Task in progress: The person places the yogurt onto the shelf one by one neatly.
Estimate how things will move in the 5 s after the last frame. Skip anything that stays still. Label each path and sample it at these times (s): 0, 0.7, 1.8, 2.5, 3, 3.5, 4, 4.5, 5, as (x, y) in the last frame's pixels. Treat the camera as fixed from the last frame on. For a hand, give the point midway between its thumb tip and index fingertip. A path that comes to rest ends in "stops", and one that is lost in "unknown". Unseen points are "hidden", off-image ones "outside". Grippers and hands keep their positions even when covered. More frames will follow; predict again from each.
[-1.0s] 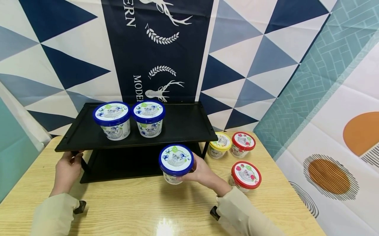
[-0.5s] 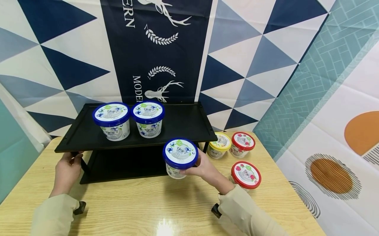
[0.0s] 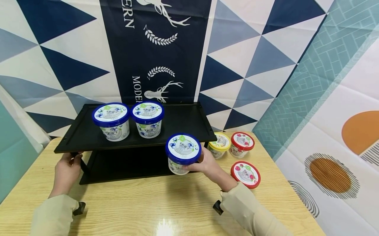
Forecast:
yogurt tub with blue lid: (182, 153) (185, 150) (188, 142) (190, 137) (191, 134) (191, 131) (191, 127) (191, 124) (190, 124)
right hand: (191, 153) (193, 150) (196, 142) (198, 137) (199, 134) (199, 130) (200, 127) (199, 124) (198, 123)

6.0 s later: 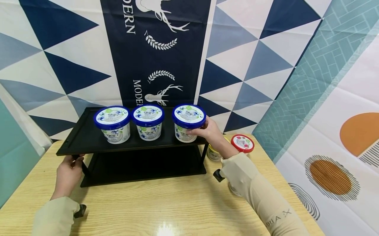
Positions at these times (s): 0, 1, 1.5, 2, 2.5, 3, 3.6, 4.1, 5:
yogurt tub with blue lid: (189, 123) (187, 122) (187, 121) (186, 121) (185, 121) (182, 120) stops
right hand: (197, 121) (196, 120) (195, 119) (194, 119) (193, 119) (190, 119) stops

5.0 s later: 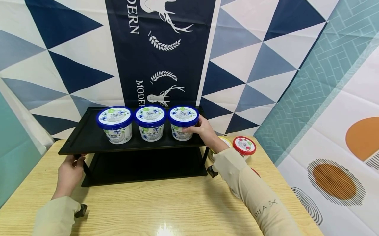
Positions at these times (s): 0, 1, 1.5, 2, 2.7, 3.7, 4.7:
right hand: (192, 120) (192, 121) (192, 122) (192, 122) (196, 122) (215, 125) (238, 135)

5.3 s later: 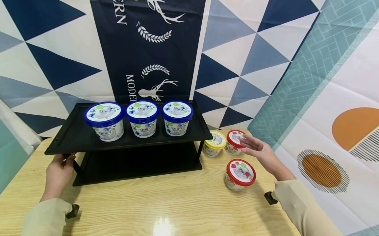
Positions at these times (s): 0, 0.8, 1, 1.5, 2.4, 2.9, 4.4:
right hand: (249, 141) (255, 160) (255, 164) (255, 171) (249, 176) (246, 175) (246, 171)

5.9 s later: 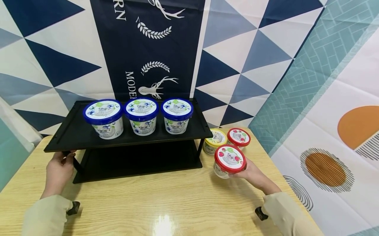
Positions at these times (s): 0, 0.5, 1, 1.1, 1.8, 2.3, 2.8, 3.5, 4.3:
yogurt tub with red lid: (229, 162) (225, 162) (222, 162) (221, 162) (213, 162) (209, 162) (203, 162) (193, 164) (185, 165)
right hand: (236, 163) (232, 162) (229, 162) (228, 163) (221, 162) (216, 162) (211, 162) (202, 164) (194, 165)

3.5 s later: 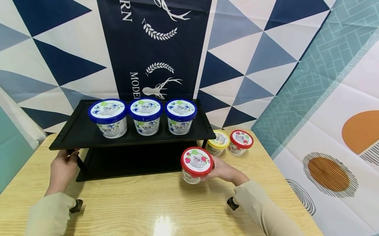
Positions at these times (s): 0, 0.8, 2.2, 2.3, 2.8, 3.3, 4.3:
yogurt tub with red lid: (196, 165) (188, 166) (177, 166) (176, 166) (174, 166) (170, 166) (163, 166)
right hand: (204, 165) (196, 166) (185, 166) (185, 166) (182, 166) (179, 166) (171, 166)

